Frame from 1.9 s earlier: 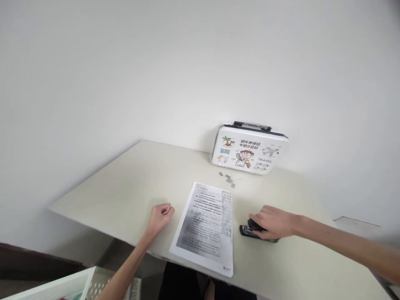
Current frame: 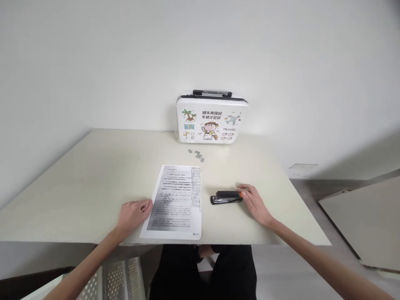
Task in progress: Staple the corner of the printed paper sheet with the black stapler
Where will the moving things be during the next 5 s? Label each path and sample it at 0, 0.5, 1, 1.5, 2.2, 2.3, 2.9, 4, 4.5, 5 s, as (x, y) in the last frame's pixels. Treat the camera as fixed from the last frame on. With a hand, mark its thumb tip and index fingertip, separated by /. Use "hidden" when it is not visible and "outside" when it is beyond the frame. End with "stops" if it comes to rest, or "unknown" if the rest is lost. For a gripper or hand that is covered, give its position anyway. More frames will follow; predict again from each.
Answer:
black stapler with orange button: (227, 197) (228, 199) (228, 197) (229, 196) (231, 202) stops
silver strip of staples: (202, 160) (202, 160) (202, 160) (202, 160) (202, 160) (202, 160) hidden hidden hidden (203, 199)
left hand: (150, 203)/(139, 214) (151, 202)/(141, 213) (152, 200)/(140, 211) (219, 200)/(216, 195) (207, 205)/(203, 202) (210, 207)/(206, 202) (205, 160)/(204, 158) (196, 189)/(202, 191) (205, 195)/(208, 197) (208, 201)/(209, 201)
right hand: (244, 194)/(235, 192) (246, 193)/(236, 193) (245, 191)/(237, 194) (244, 194)/(237, 194) (238, 206)/(238, 198) stops

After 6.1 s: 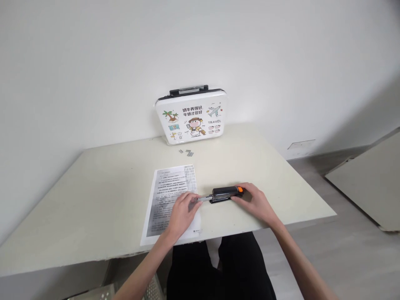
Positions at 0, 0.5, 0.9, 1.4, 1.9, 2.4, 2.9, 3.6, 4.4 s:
black stapler with orange button: (226, 194) (225, 200) (226, 200) (227, 200) (228, 201) (224, 203) (219, 205) stops
printed paper sheet: (172, 202) (178, 197) (179, 196) (178, 205) (183, 206) stops
left hand: (201, 202)/(201, 200) (211, 207)/(208, 208) (215, 203)/(208, 204) (189, 245)/(192, 220) (193, 235)/(207, 221) (213, 219)/(210, 197) stops
right hand: (234, 197)/(235, 189) (233, 203)/(233, 193) (233, 203)/(233, 193) (234, 204)/(234, 194) (234, 205)/(235, 195) (222, 185)/(218, 182) (211, 190)/(209, 190) (212, 189)/(210, 189) (210, 193)/(209, 189)

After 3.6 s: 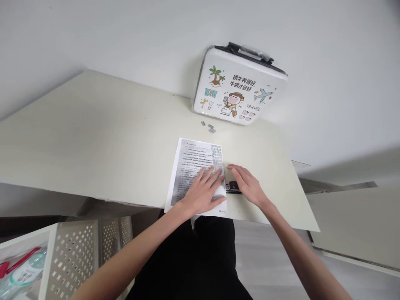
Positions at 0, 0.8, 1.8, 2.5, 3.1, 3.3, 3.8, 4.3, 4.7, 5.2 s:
black stapler with orange button: (234, 187) (232, 188) (226, 187) (230, 187) (236, 187) (243, 186) (262, 184) (289, 185) (293, 185) (287, 184)
printed paper sheet: (198, 176) (198, 174) (196, 171) (196, 172) (195, 176) (198, 176) (222, 176) (251, 164) (264, 160) (273, 164)
left hand: (227, 199)/(226, 177) (228, 199)/(226, 176) (226, 196)/(224, 175) (223, 195)/(223, 175) (218, 196)/(220, 177) (218, 196)/(220, 177) (239, 197)/(243, 178) (270, 182)/(268, 169) (279, 180)/(283, 169) (248, 170)/(253, 164)
right hand: (234, 170)/(227, 169) (230, 173)/(225, 169) (223, 172)/(219, 163) (231, 170)/(225, 163) (239, 191)/(238, 185) (248, 192)/(249, 186) (265, 187)/(265, 183) (291, 187)/(292, 187) (295, 187)/(298, 189) (288, 187)/(291, 187)

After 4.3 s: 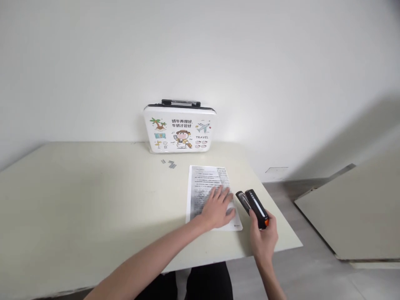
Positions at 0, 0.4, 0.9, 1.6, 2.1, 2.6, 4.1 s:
black stapler with orange button: (254, 208) (257, 208) (251, 208) (245, 208) (201, 191) (173, 186) (168, 186)
printed paper sheet: (212, 196) (229, 186) (227, 193) stops
left hand: (236, 210)/(233, 194) (250, 203)/(251, 189) (208, 204)/(214, 195) (208, 214)/(218, 205) (163, 180)/(168, 180) (155, 175)/(159, 176) (152, 176)/(158, 175)
right hand: (252, 211)/(259, 210) (256, 210)/(264, 209) (250, 212)/(258, 210) (245, 212)/(252, 209) (203, 194)/(207, 189) (176, 189)/(178, 184) (182, 193)/(171, 189)

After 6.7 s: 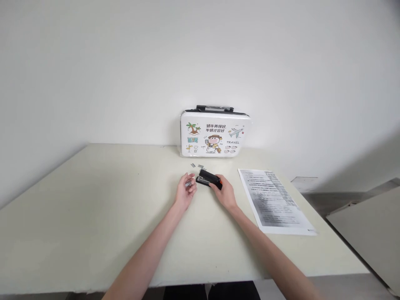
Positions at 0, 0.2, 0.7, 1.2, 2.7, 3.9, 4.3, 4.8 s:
black stapler with orange button: (209, 179) (205, 175) (206, 173) (206, 173) (206, 173) (206, 173) (204, 176) (237, 205)
printed paper sheet: (272, 199) (272, 199) (272, 199) (272, 199) (272, 199) (204, 244) (176, 235) (171, 228)
silver strip of staples: (188, 185) (187, 185) (196, 188) (214, 196) (308, 207) stops
left hand: (189, 173)/(194, 176) (188, 173)/(192, 176) (197, 176)/(203, 180) (215, 185)/(227, 194) (224, 192)/(228, 197) (203, 229)/(208, 213) (172, 219)/(175, 207) (173, 219)/(176, 204)
right hand: (211, 182)/(213, 177) (207, 178)/(208, 171) (214, 191)/(217, 178) (222, 197)/(219, 194) (308, 213)/(313, 207) (231, 219)/(224, 211) (207, 180)/(208, 172) (243, 209)/(242, 200)

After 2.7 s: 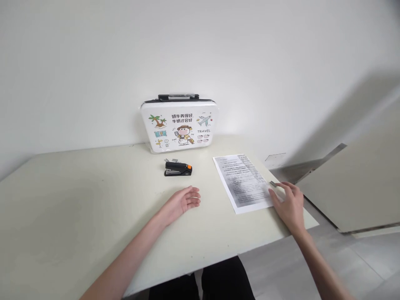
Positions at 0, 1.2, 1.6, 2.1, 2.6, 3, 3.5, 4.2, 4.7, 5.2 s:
black stapler with orange button: (178, 168) (178, 168) (176, 174) (209, 197) (217, 207) stops
printed paper sheet: (243, 182) (177, 244) (147, 242) (139, 237) (147, 227) stops
left hand: (194, 187)/(199, 191) (174, 230)/(179, 212) (140, 227)/(145, 212) (142, 226)/(146, 209) (167, 215)/(171, 196) (175, 214)/(178, 200) (178, 217)/(181, 201) (197, 220)/(199, 209) (207, 214)/(204, 211) (178, 199)/(177, 198)
right hand: (272, 190)/(275, 184) (201, 213)/(194, 206) (180, 177)/(181, 168) (215, 199)/(214, 190) (223, 209)/(220, 201) (223, 209)/(221, 201) (223, 210)/(221, 201) (233, 198)/(223, 199) stops

